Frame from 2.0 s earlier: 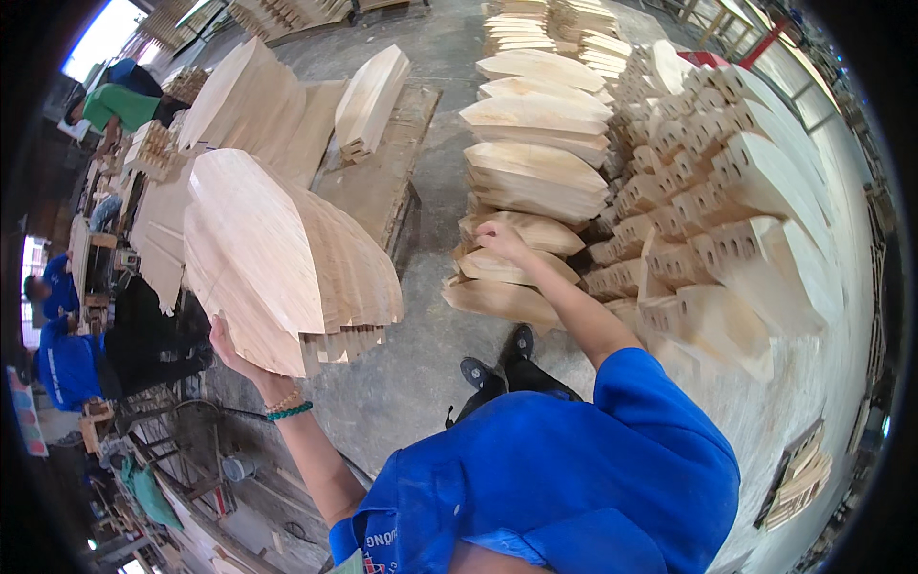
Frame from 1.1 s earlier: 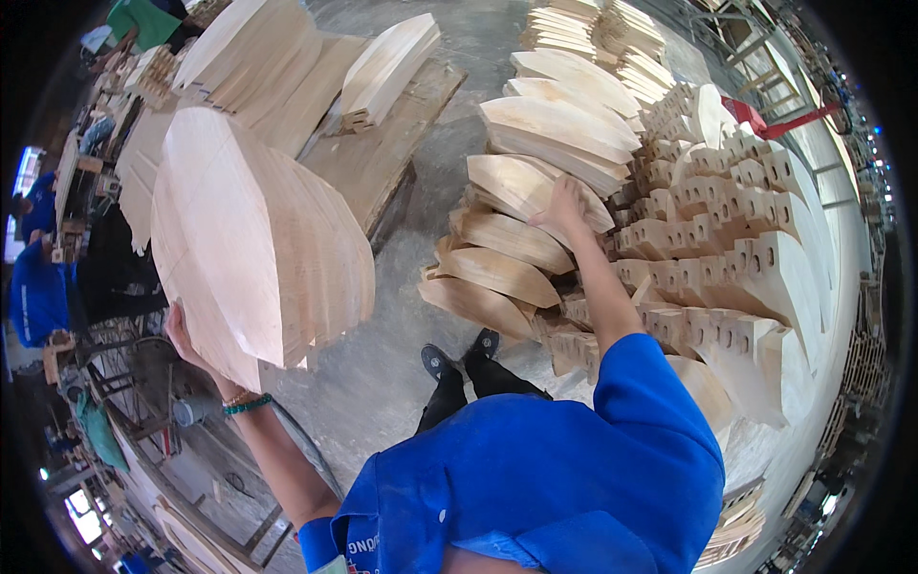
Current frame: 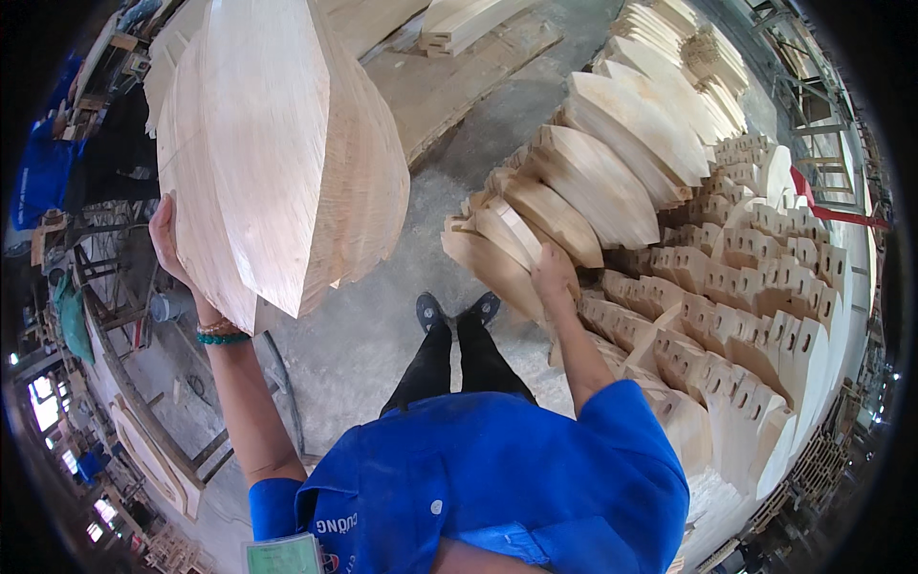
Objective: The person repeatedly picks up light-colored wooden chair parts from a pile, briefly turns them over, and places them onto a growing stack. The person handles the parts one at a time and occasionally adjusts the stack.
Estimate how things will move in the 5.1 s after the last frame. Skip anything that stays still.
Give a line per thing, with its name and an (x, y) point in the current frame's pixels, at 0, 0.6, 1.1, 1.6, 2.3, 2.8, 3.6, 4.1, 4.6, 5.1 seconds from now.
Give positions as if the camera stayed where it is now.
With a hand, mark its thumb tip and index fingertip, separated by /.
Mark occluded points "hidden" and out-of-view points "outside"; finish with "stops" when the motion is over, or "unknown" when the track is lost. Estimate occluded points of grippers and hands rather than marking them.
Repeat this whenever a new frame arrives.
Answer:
light curved wooden chair part: (518, 232) (521, 217) (518, 216) (265, 88) (225, 125) stops
light curved wooden chair part: (638, 119) (638, 119) (638, 119) (638, 119) (638, 119) (643, 133) (524, 240) (516, 240) (504, 199) (541, 217)
left hand: (167, 215)/(178, 195) (161, 213)/(181, 192) (176, 199)/(203, 164) (179, 191)/(189, 144) (164, 214)/(173, 188) (196, 219)/(171, 197) (187, 250)/(180, 227) (163, 224)/(180, 201) (166, 219)/(184, 203) (168, 208)/(193, 173)
right hand: (539, 258)/(548, 241) (534, 258)/(542, 228) (540, 212)/(515, 205) outside/(330, 7) (568, 171)/(589, 152) (624, 155)/(654, 112) (519, 270)/(547, 229) (518, 268)/(545, 237) (521, 234)/(534, 212) (542, 241)/(552, 216)

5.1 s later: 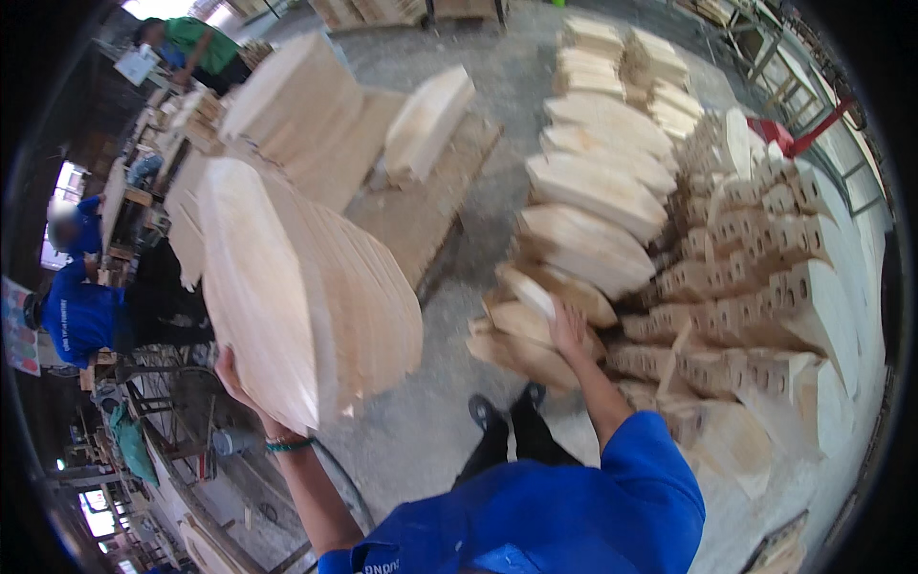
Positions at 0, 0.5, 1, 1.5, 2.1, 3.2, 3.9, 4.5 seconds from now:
light curved wooden chair part: (534, 297) (518, 287) (519, 308) (257, 290) (216, 278) (225, 311) stops
light curved wooden chair part: (829, 406) (829, 406) (829, 406) (829, 406) (829, 406) (812, 383) (624, 366) (540, 327)
left hand: (223, 355)/(236, 328) (218, 377)/(219, 352) (226, 349)/(240, 319) (168, 322)/(174, 279) (191, 276)/(196, 245) (260, 541)/(219, 461) (511, 341)/(528, 338) (427, 398)/(439, 390)
right hand: (548, 317)/(547, 291) (547, 319)/(549, 290) (544, 295)/(538, 282) (261, 181)/(262, 188) (215, 229)/(233, 183) (788, 412)/(825, 354) (586, 369)/(581, 336) (548, 329)/(549, 309)

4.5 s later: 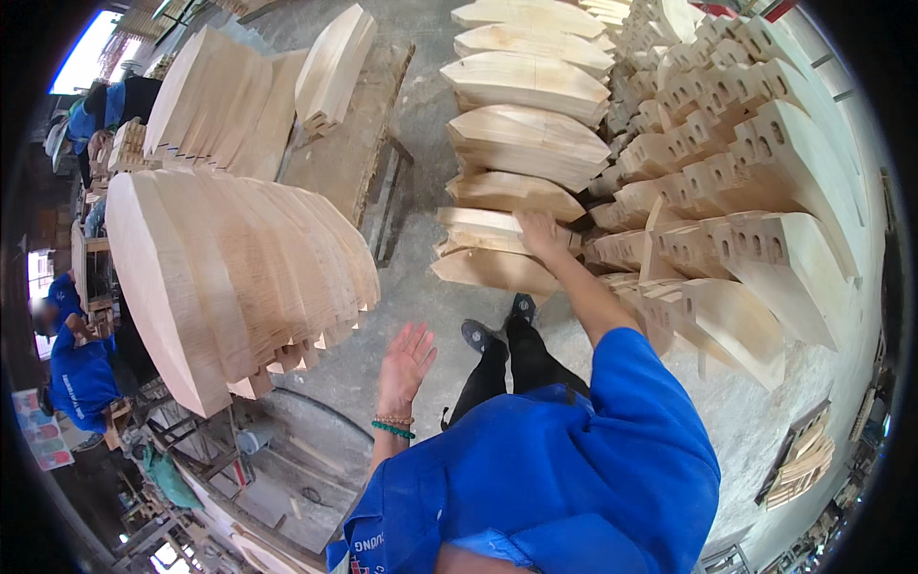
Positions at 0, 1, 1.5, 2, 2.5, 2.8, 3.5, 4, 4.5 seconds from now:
light curved wooden chair part: (506, 230) (482, 306) hidden (163, 300) (147, 306) stops
light curved wooden chair part: (818, 273) (818, 273) (818, 273) (818, 273) (818, 273) (804, 246) (548, 231) (480, 201) (478, 199)
left hand: (400, 328)/(414, 317) (477, 327)/(461, 296) (138, 464)/(103, 415) (172, 328)/(178, 305) (144, 407)/(132, 381) (166, 462)/(145, 424) (563, 253)/(575, 227) (454, 290)/(452, 277) (396, 393)/(399, 397)
right hand: (519, 231)/(515, 210) (506, 289)/(486, 282) (456, 194)/(436, 123) (223, 309)/(219, 246) (701, 228)/(760, 174) (795, 299)/(841, 254) (593, 296)/(668, 226) (515, 234)/(519, 207) (512, 224)/(507, 198)

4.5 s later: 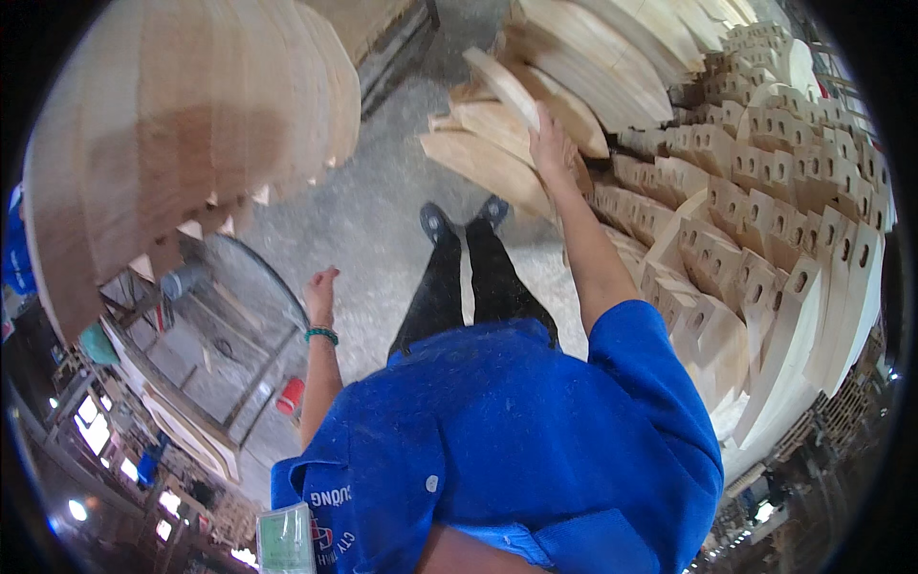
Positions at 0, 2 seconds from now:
left hand: (335, 270)/(338, 274) (394, 424)/(398, 423)
right hand: (531, 132)/(539, 104) (507, 225)/(506, 217)

